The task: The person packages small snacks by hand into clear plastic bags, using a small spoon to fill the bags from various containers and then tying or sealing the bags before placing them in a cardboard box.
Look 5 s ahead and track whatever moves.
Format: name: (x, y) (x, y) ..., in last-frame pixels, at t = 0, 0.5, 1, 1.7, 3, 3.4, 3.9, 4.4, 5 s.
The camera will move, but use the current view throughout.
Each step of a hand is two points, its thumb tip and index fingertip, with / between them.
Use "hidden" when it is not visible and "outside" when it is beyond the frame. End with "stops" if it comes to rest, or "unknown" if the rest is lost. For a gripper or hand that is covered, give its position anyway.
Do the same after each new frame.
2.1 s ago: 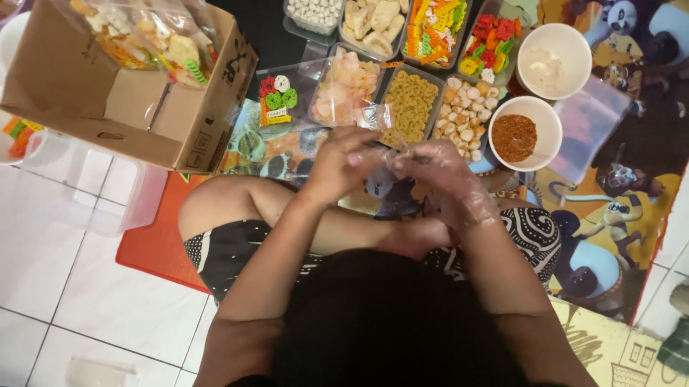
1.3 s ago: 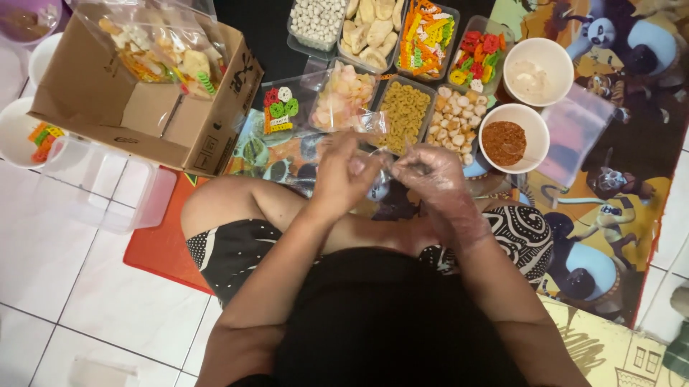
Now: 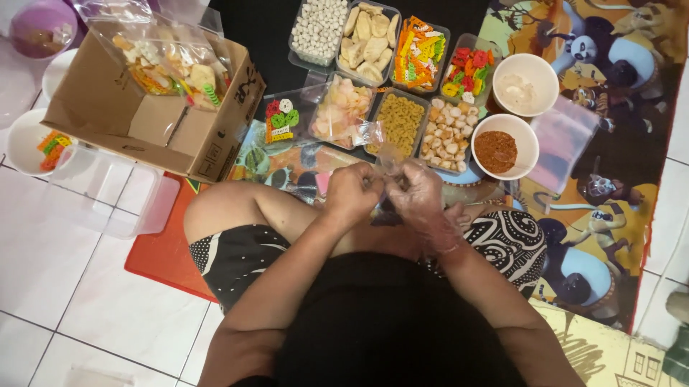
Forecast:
small clear plastic bag: (388, 167) (383, 174) (372, 191) (357, 150) (314, 94) (316, 98) (317, 100) (314, 97) (318, 103)
small clear plastic spoon: hidden hidden hidden hidden (350, 74) (346, 70) (339, 55) (346, 52) (329, 85)
left hand: (380, 182)/(376, 183) (379, 187)/(369, 192) (379, 205)/(368, 183) (364, 172)/(356, 165) (320, 101)/(310, 91) (322, 105)/(315, 96) (322, 106)/(315, 98) (318, 106)/(312, 94) (326, 110)/(322, 104)
right hand: (383, 179)/(389, 176) (384, 174)/(392, 171) (376, 188)/(375, 184) (354, 159)/(357, 144) (356, 74)/(357, 77) (352, 68)/(347, 69) (352, 53)/(349, 53) (358, 54)/(351, 53) (341, 85)/(339, 78)

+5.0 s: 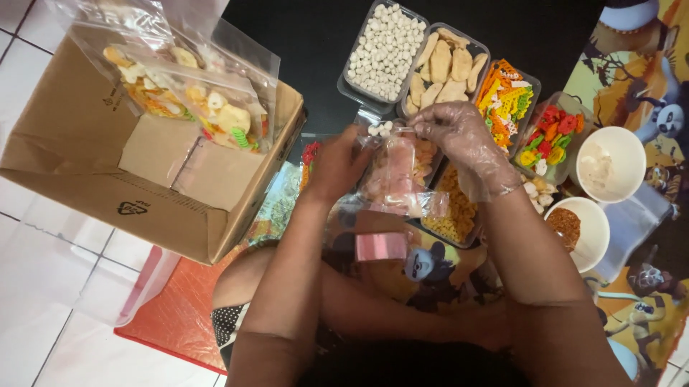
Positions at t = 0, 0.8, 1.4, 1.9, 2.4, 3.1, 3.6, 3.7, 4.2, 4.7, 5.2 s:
small clear plastic bag: (366, 138) (372, 148) (374, 142) (352, 134) (329, 123) (335, 123) (344, 128) (344, 127) (347, 132) (350, 134) (351, 137)
small clear plastic spoon: (392, 129) (387, 141) (391, 127) hidden hidden hidden (386, 49) (400, 45) (403, 44) (394, 52) (411, 48)
left hand: (376, 151)/(370, 138) (384, 160)/(378, 143) (384, 156)/(380, 140) (344, 142)/(342, 127) (332, 131)/(328, 114) (339, 137)/(337, 119) (344, 140)/(343, 121) (345, 138)/(343, 123) (344, 144)/(346, 129) (348, 147)/(350, 133) (349, 150)/(352, 135)
right hand: (408, 134)/(408, 123) (404, 143)/(399, 140) (410, 129)/(412, 133) (395, 88)/(399, 93) (347, 73)/(354, 71) (353, 77)/(356, 75) (385, 32)/(404, 52) (408, 25)/(418, 47) (415, 21)/(414, 29) (405, 25)/(404, 26) (428, 25)/(428, 12)

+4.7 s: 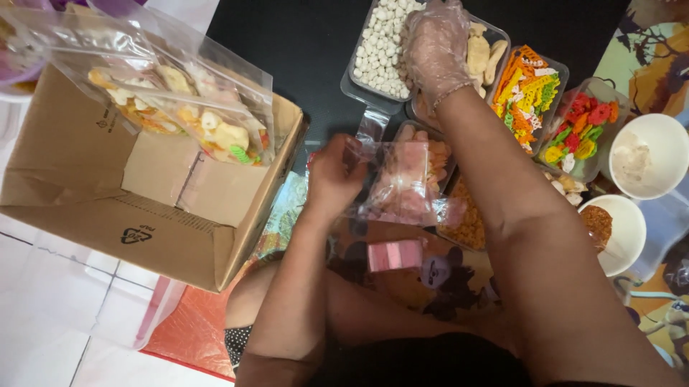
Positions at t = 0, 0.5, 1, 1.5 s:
small clear plastic spoon: (404, 52) (423, 48) (407, 54) (398, 55)
right hand: (415, 21)/(414, 22) (442, 21)/(442, 6) (421, 47)/(419, 48) (411, 54)/(404, 58)

